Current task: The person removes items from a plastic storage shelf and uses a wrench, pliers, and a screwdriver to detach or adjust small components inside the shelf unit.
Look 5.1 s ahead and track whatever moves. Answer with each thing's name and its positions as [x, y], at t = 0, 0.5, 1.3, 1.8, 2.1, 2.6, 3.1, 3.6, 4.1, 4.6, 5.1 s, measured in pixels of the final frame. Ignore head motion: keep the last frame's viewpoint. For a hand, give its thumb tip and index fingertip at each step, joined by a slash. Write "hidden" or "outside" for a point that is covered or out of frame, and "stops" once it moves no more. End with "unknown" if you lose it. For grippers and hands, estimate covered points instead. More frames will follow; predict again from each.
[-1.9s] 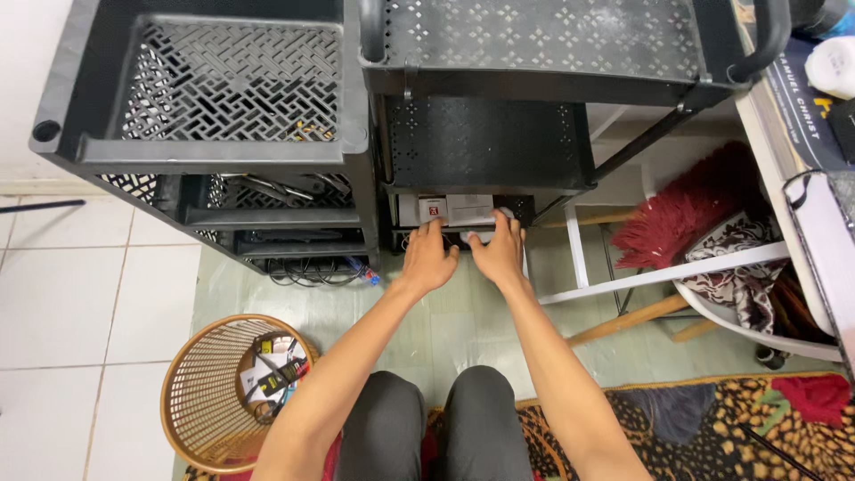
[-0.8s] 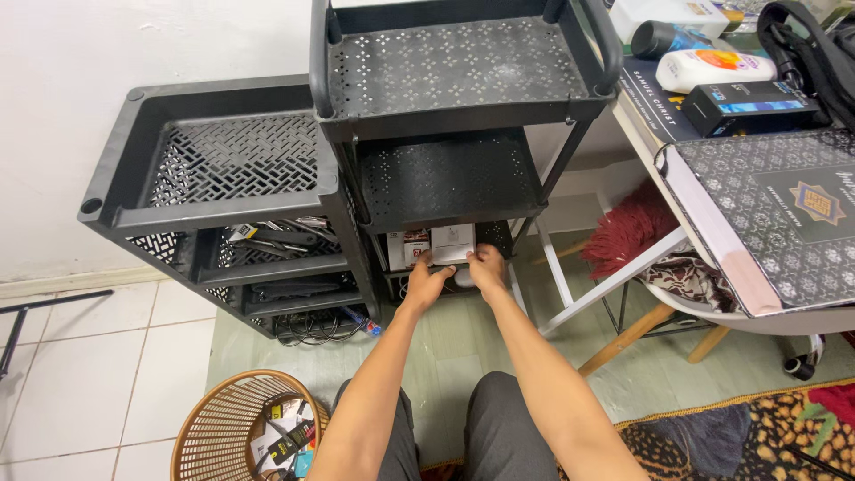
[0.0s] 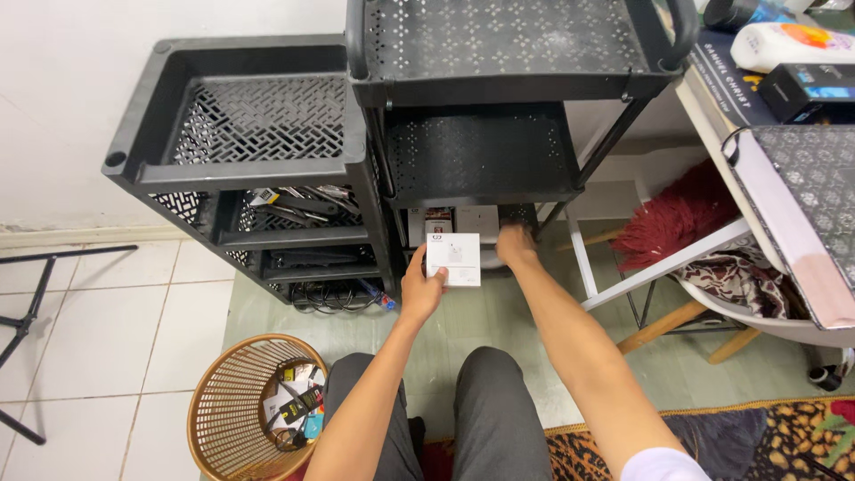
white charger box with logo: [453, 259] [451, 253] [427, 288] [824, 270] hidden hidden outside outside outside outside outside
small round white container: hidden hidden [509, 307] outside hidden hidden outside outside outside outside outside
left hand: [443, 269]/[426, 244] [440, 264]/[425, 240] [405, 314]/[379, 275] [721, 339]/[570, 206] unknown
right hand: [500, 246]/[505, 226] [500, 232]/[504, 215] [512, 311]/[516, 308] outside unknown

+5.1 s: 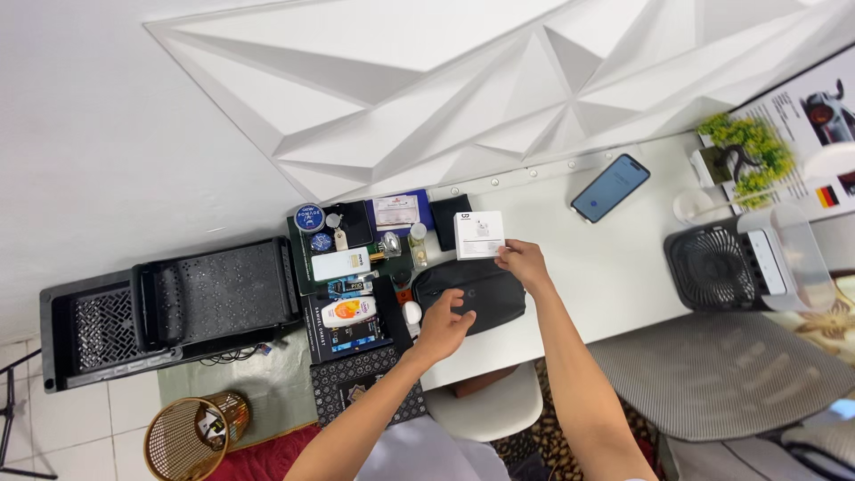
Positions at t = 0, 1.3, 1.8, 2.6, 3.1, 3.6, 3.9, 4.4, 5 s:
white charger box with logo: [480, 234] [456, 187] stops
plain white box: hidden hidden hidden hidden hidden hidden [310, 304] [310, 304] [307, 323]
left hand: [472, 314]/[459, 294] [431, 294]/[417, 282] [304, 382]/[293, 368] [218, 460]/[210, 447] [246, 381]/[241, 370] [288, 341]/[282, 331] [311, 329]/[303, 320] [320, 326]/[311, 317] [306, 325]/[289, 313]
right hand: [501, 248]/[497, 245] [473, 225]/[485, 213] [329, 359]/[341, 325] [249, 426]/[265, 396] [282, 356]/[296, 340] [320, 323]/[329, 310] [330, 301]/[341, 287] [325, 293]/[351, 273] [325, 315]/[327, 316]

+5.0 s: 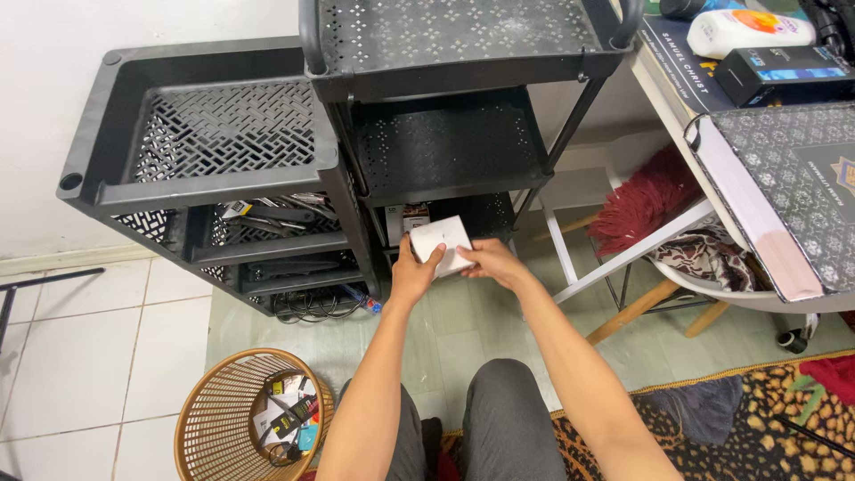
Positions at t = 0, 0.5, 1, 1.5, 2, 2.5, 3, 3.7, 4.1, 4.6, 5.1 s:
plain white box: [442, 246] [413, 275] [413, 269] [426, 313] [468, 318] hidden outside outside outside outside outside
cigarette pack: [417, 215] [422, 224] [428, 234] [517, 231] hidden hidden hidden outside outside outside outside
left hand: [443, 245]/[406, 231] [404, 272]/[383, 249] [405, 275]/[379, 258] [412, 328]/[372, 327] [414, 323]/[350, 312] unknown
right hand: [459, 249]/[456, 257] [414, 235]/[436, 199] [417, 239]/[431, 233] [491, 283]/[519, 239] outside unknown

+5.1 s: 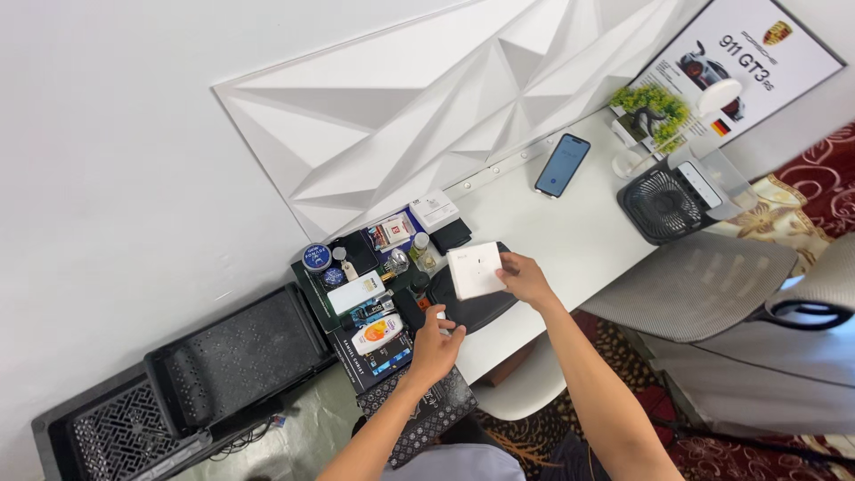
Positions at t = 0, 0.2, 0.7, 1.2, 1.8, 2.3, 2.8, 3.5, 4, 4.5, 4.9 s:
plain white box: [476, 270] [472, 250] [472, 245] [470, 231] stops
white charger box with logo: hidden hidden hidden hidden hidden hidden hidden [308, 355] [313, 349] [323, 351] [327, 381]
left hand: [460, 329]/[439, 307] [479, 319]/[459, 302] [501, 301]/[481, 292] [496, 303]/[477, 295] [374, 415]/[368, 415] outside [312, 454]/[291, 444] [334, 365]/[313, 358] [338, 366]/[316, 357] [328, 367]/[309, 363] [323, 373]/[316, 365]
right hand: [497, 271]/[495, 258] [493, 248]/[491, 236] [492, 243]/[489, 229] [483, 258]/[492, 231] [378, 404]/[373, 358] outside/[324, 440] [328, 422]/[338, 397] [322, 342]/[328, 323] [322, 331]/[328, 330] [333, 329]/[336, 322] [333, 328]/[338, 321]

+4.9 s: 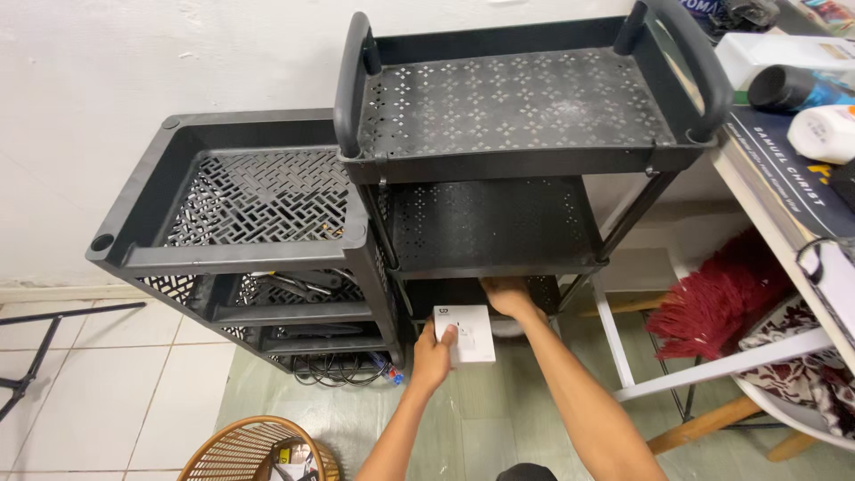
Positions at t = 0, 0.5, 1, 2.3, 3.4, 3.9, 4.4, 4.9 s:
white charger box with logo: [465, 333] [464, 344] [462, 339] hidden outside outside outside outside
left hand: [450, 327]/[440, 313] [452, 338]/[442, 324] [451, 336]/[441, 322] outside/[234, 375] outside outside outside outside
right hand: [481, 277]/[487, 275] [458, 255]/[458, 248] [465, 265]/[461, 249] unknown

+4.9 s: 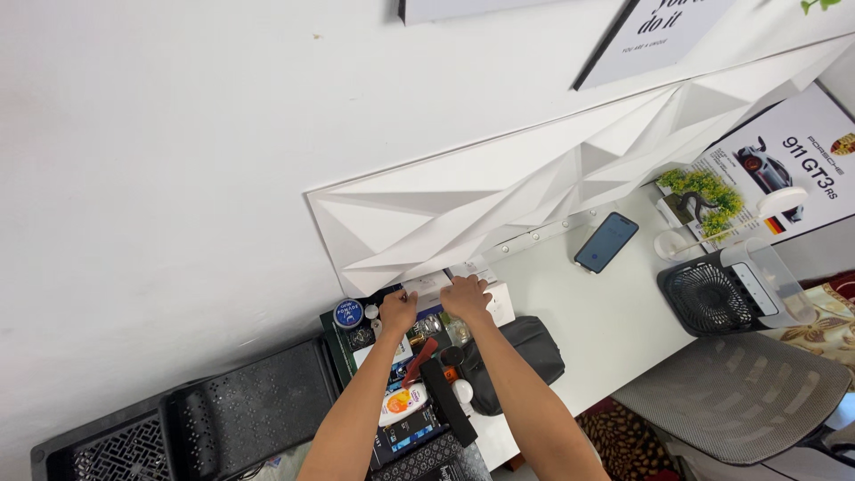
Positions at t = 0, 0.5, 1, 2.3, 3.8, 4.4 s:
white charger box with logo: [427, 290] [430, 294] [425, 266] stops
left hand: [416, 291]/[412, 304] [416, 305]/[405, 304] [359, 336]/[361, 322] outside [214, 422]/[216, 426] [204, 435]/[210, 433]
right hand: [445, 291]/[455, 282] [452, 299]/[465, 278] [383, 338]/[391, 301] outside [228, 426]/[228, 413] [224, 415]/[226, 392]

